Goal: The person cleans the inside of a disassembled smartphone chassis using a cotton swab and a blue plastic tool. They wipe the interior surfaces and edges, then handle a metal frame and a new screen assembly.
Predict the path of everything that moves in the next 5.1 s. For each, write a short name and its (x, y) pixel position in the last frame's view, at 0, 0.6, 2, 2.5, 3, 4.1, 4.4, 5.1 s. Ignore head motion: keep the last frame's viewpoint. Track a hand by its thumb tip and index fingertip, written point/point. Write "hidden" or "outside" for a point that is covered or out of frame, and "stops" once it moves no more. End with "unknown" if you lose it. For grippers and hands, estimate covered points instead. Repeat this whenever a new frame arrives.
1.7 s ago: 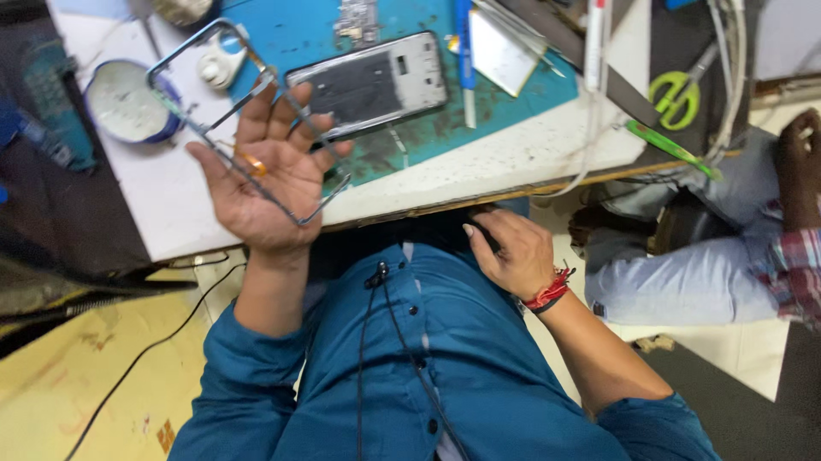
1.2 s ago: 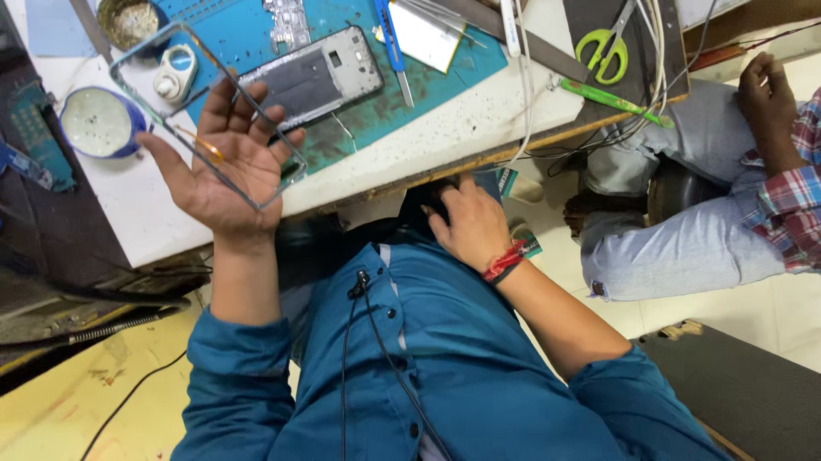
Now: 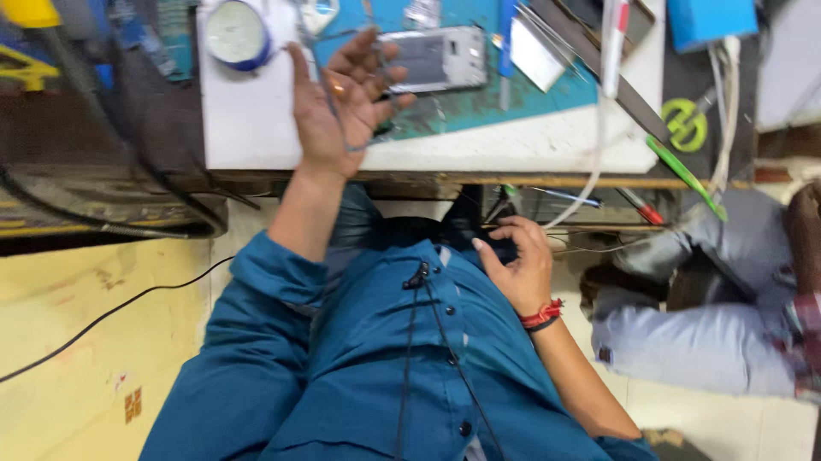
metal phone frame: (344, 67) (337, 56) (378, 118) (394, 118) (404, 132) (387, 111) stops
metal tweezers: (546, 38) (546, 38) (564, 70) (502, 143) (509, 168) (496, 169) stops
workbench tool drawer: (571, 209) (564, 175) hidden hidden hidden hidden hidden hidden
left hand: (284, 50)/(374, 30) (284, 42)/(365, 21) (348, 101)/(382, 77) (416, 138)/(391, 90) (387, 178)/(378, 165) (445, 139)/(418, 75) stops
right hand: (478, 242)/(496, 236) (476, 212)/(486, 203) (548, 89)/(558, 69) (479, 117)/(491, 101) (485, 129)/(496, 102) (468, 122)/(468, 109) (468, 123)/(468, 112) (461, 116)/(459, 101)

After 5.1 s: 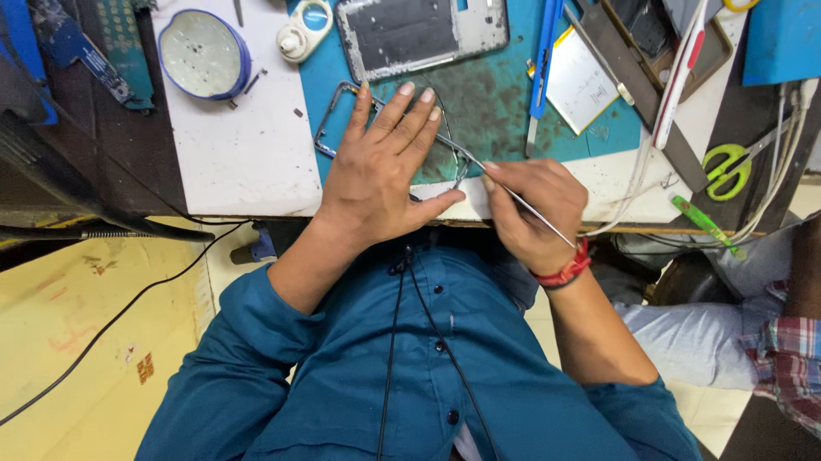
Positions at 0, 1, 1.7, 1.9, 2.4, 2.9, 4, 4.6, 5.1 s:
metal phone frame: (391, 143) (393, 145) (397, 150) (400, 149) (394, 147) (393, 146) (410, 160) (446, 163) (450, 168)
metal tweezers: (516, 196) (489, 182) (519, 192) (523, 202) (477, 181) (470, 176) (616, 61) stops
blue plastic utility knife: (544, 64) (544, 64) (544, 64) (544, 64) (544, 64) (544, 64) (564, 62) (640, 82) (713, 146)
left hand: (460, 192)/(435, 112) (456, 201)/(415, 82) (463, 210)/(420, 91) (464, 206)/(427, 99) (451, 210)/(401, 100) (448, 209)/(403, 99) (443, 212)/(454, 108) (499, 157)/(427, 40) (445, 239)/(438, 134)
right hand: (484, 173)/(484, 160) (465, 169)/(463, 155) (481, 169)/(485, 162) (491, 176)/(494, 168) (453, 164)/(454, 151) (448, 163)/(448, 147) (542, 115)/(565, 112) (640, 135)/(659, 125) (760, 180)/(778, 163)

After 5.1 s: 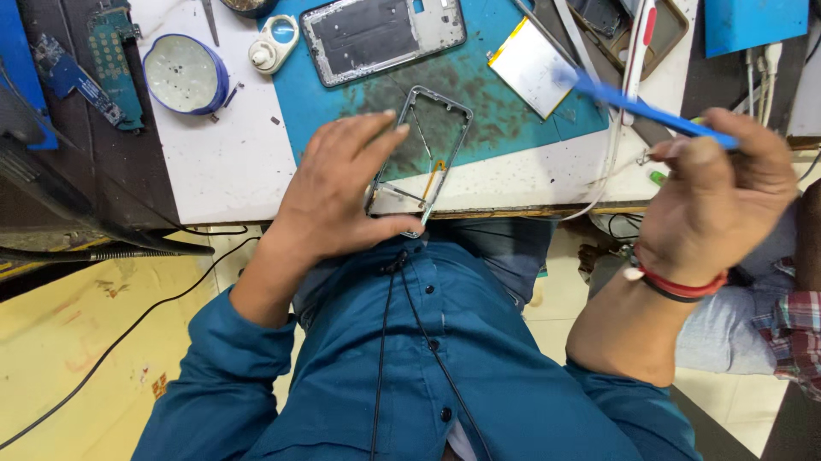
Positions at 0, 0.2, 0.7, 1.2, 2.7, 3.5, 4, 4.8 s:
blue plastic utility knife: (648, 111) (678, 132) (489, 112) (482, 111) (474, 120) (470, 137) stops
left hand: (418, 227)/(398, 126) (407, 246)/(406, 154) (423, 239)/(408, 149) (424, 237)/(407, 147) (421, 230)/(407, 149) (397, 240)/(401, 95) (395, 231)/(398, 88) (396, 228)/(398, 88)
right hand: (703, 142)/(719, 125) (714, 107)/(733, 81) (442, 94)/(435, 84) (431, 96)/(422, 82) (429, 107)/(417, 97) (424, 132)/(415, 123) (423, 124)/(417, 115) (418, 138)/(406, 133)

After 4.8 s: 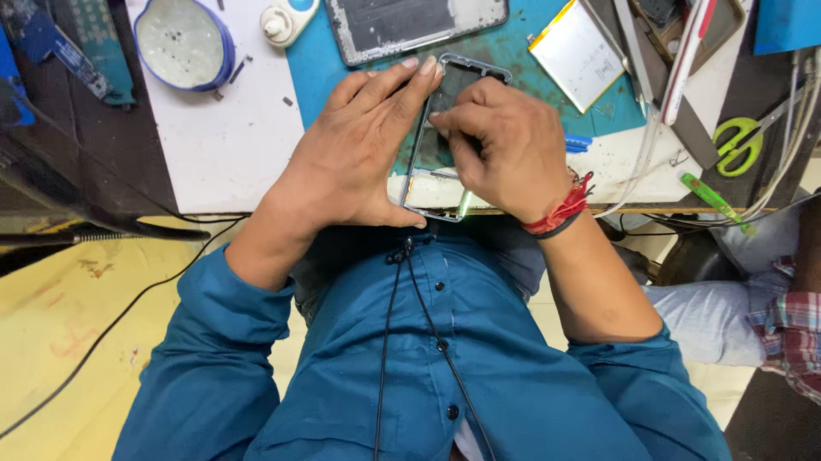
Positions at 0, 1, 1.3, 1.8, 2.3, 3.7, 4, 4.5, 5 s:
blue plastic utility knife: (511, 132) (505, 142) (503, 146) (503, 148) (498, 162) (513, 138) (512, 139) stops
right hand: (445, 126)/(433, 120) (454, 126)/(439, 111) (455, 129)/(438, 116) (457, 139)/(439, 130) (453, 145)/(436, 138) (455, 124)/(445, 119) (453, 127)/(441, 124) (457, 123)/(454, 113) (449, 140)/(441, 132)

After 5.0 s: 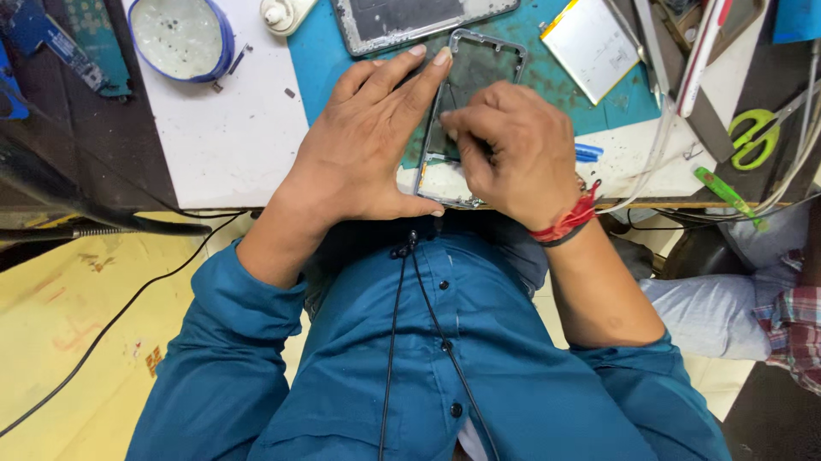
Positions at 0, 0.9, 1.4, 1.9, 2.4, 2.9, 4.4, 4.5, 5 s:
blue plastic utility knife: (520, 137) (515, 156) (507, 156) (512, 151) (514, 155) (514, 143) (518, 135) (522, 119) (521, 120)
right hand: (454, 132)/(446, 124) (446, 151)/(439, 146) (449, 149)/(441, 142) (458, 141)/(449, 131) (449, 155)/(438, 147) (458, 131)/(452, 121) (458, 125)/(449, 115) (461, 101)/(454, 89) (458, 110)/(452, 99)

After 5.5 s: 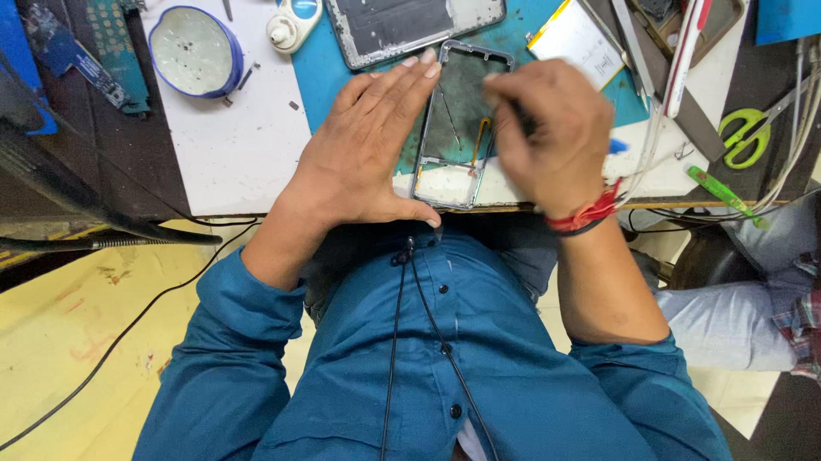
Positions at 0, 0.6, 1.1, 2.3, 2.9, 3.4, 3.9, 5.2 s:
blue plastic utility knife: (552, 115) (589, 70) (589, 70) (589, 70) (589, 70) (572, 69) (595, 117) (546, 119)
left hand: (438, 226)/(429, 70) (441, 132)/(415, 137) (423, 138)/(394, 146) (466, 197)/(432, 104) (464, 193)/(432, 103) (465, 204)/(434, 92) (453, 190)/(439, 102) (501, 152)/(472, 64)
right hand: (504, 97)/(497, 87) (464, 119)/(482, 98) (463, 118)/(482, 95) (450, 43)/(481, 41) (517, 25)/(517, 16) (565, 75)/(585, 54) (568, 128)/(589, 85) (541, 130)/(540, 99)

